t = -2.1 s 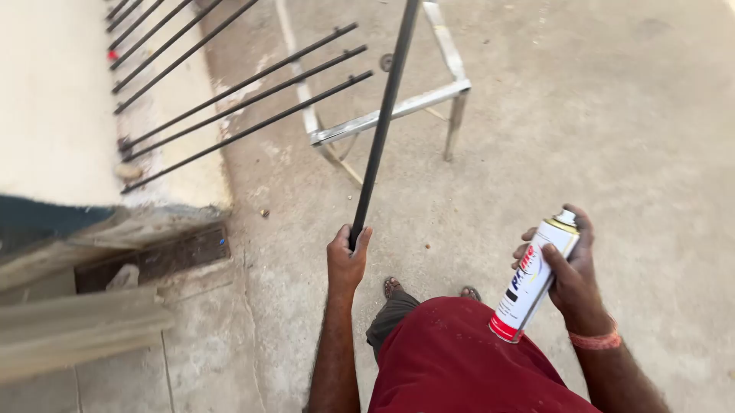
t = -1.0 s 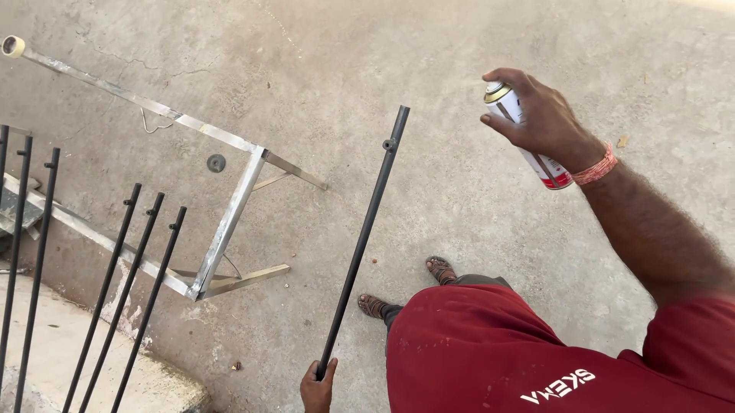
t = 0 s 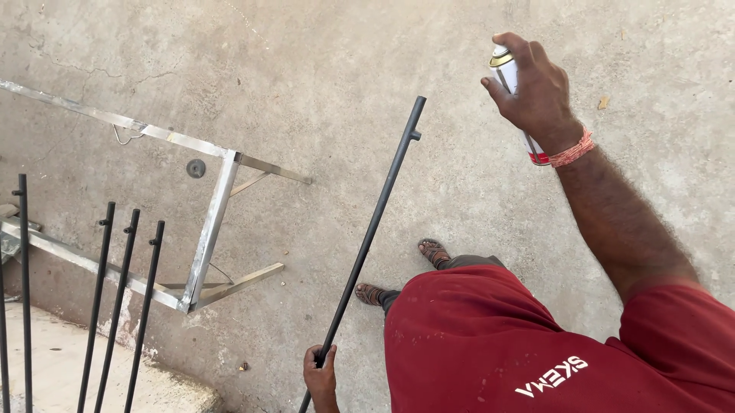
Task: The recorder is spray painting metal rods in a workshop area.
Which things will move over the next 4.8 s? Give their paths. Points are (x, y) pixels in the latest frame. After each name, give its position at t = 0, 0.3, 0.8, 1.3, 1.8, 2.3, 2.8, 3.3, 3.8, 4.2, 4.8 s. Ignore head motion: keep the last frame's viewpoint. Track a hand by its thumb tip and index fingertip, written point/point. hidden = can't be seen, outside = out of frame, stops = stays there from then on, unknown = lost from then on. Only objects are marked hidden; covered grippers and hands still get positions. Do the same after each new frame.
black metal rod: (362, 255) (360, 254) (363, 252) (363, 251) (365, 248) (355, 235) (356, 211) (364, 206) (361, 232) (361, 238) (377, 231)
white spray paint can: (518, 103) (479, 157) (469, 143) (477, 132) (517, 104) (500, 100) (465, 114) (461, 204) (486, 113) (521, 133) (485, 130)
left hand: (333, 346)/(325, 350) (335, 345)/(328, 350) (338, 344)/(331, 350) (338, 342)/(331, 347) (341, 341)/(335, 346) (339, 342)/(342, 348) (340, 337)/(349, 353) (341, 335)/(352, 353) (344, 333)/(346, 342) (339, 331)/(338, 339) (358, 323)/(352, 330)
right hand: (484, 81)/(501, 35) (446, 170)/(434, 130) (445, 157)/(434, 123) (448, 144)/(443, 111) (486, 86)/(509, 50) (460, 79)/(487, 42) (433, 121)/(436, 83) (419, 234)/(396, 222) (443, 102)/(461, 52) (477, 118)/(487, 71) (461, 131)/(462, 99)

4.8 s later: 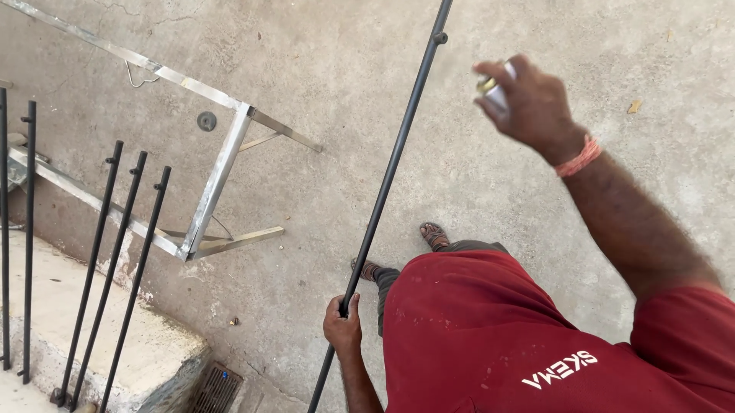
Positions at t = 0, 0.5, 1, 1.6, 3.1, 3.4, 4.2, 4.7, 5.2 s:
black metal rod: (380, 204) (375, 219) (374, 217) (377, 213) (373, 167) (378, 180) (387, 207) (375, 259) (375, 264)
white spray paint can: (501, 101) (465, 216) (472, 95) (513, 61) (512, 39) (464, 224) (515, 149) (448, 197) (462, 242)
left hand: (356, 294)/(350, 301) (362, 293)/(355, 294) (362, 297)/(352, 300) (363, 299)/(354, 303) (358, 302)/(371, 311) (359, 294)/(371, 304) (384, 301)/(380, 312) (379, 307)/(375, 308) (372, 308)/(365, 308)
right hand: (475, 101)/(480, 66) (427, 235)/(402, 220) (450, 107)/(449, 73) (481, 46)/(510, 1) (472, 0)/outside (431, 256)/(407, 243) (478, 131)/(504, 102) (431, 214)/(419, 190) (427, 267)/(405, 251)

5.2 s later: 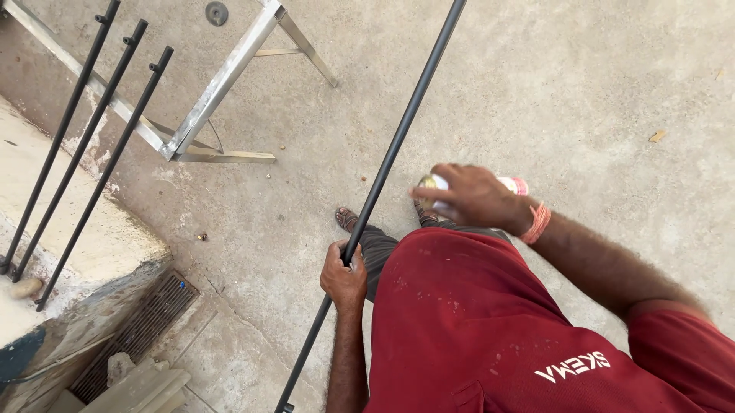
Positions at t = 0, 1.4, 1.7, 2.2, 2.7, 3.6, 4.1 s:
black metal rod: (370, 202) (370, 187) (367, 183) (367, 176) (374, 172) (366, 188) (361, 179)
white spray paint can: (471, 192) (479, 146) (483, 141) (570, 23) (471, 194) (567, 56) (479, 160)
left hand: (357, 246)/(350, 245) (348, 246)/(343, 249) (347, 245)/(341, 249) (356, 243)/(347, 247) (368, 242)/(361, 244) (370, 208)/(366, 202) (369, 189)/(365, 181)
right hand: (427, 211)/(409, 190) (433, 162)/(414, 137) (429, 157)/(413, 132) outside (433, 225)/(408, 215) (539, 45)/outside (446, 178)/(455, 146)

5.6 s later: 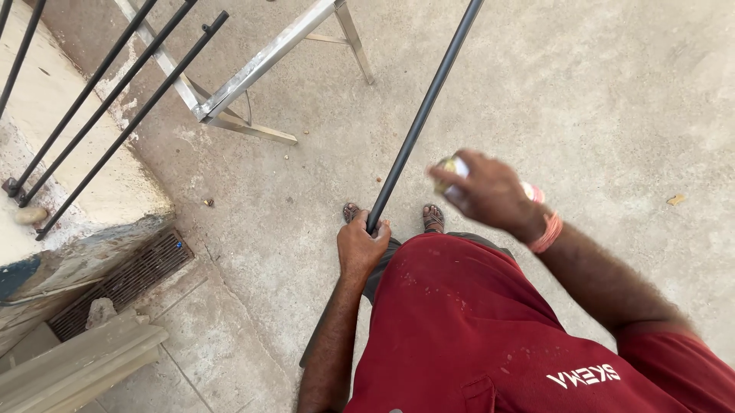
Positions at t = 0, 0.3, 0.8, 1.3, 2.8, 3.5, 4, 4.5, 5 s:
black metal rod: (394, 174) (394, 171) (400, 157) (265, 106) (161, 66) (147, 85) (117, 95) (112, 101) (104, 96)
white spray paint can: (485, 185) (526, 114) (468, 196) (490, 186) outside outside outside outside outside
left hand: (387, 224)/(378, 227) (385, 224)/(376, 229) (389, 224)/(383, 232) (315, 183)/(310, 198) (193, 47)/(194, 64) (167, 60)/(171, 70) (129, 73)/(137, 81) (126, 78)/(132, 85) (116, 84)/(125, 79)
right hand: (438, 194)/(428, 172) (493, 105)/(513, 70) (438, 214)/(439, 188) (460, 182)/(476, 129) outside outside outside outside (220, 2)/outside

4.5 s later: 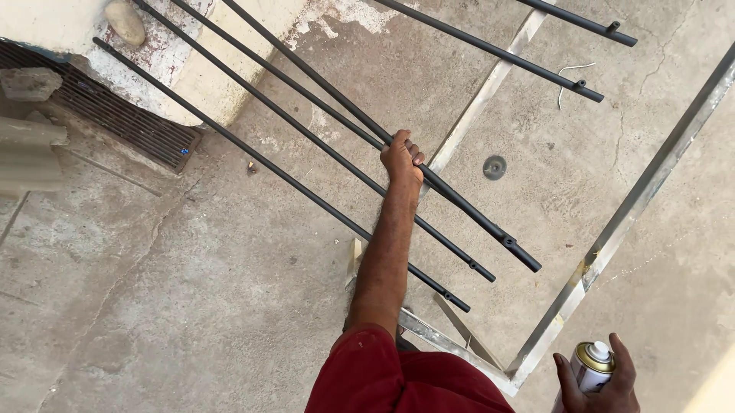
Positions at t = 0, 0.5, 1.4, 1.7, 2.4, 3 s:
black metal rod: (374, 127) (376, 107) (364, 80) (371, 89) (383, 94) (381, 79)
white spray paint can: (585, 381) (568, 374) (561, 378) (557, 373) (550, 369) (544, 362)
left hand: (408, 131)/(402, 140) (395, 110)/(406, 122) (408, 115)/(416, 116) (408, 118)/(416, 119) (416, 113)/(417, 120) (402, 150)/(380, 152)
right hand: (559, 362)/(623, 340) (544, 353)/(607, 331) (540, 348)/(597, 332) (535, 346)/(588, 327) (528, 343)/(580, 322) (520, 342)/(567, 314)

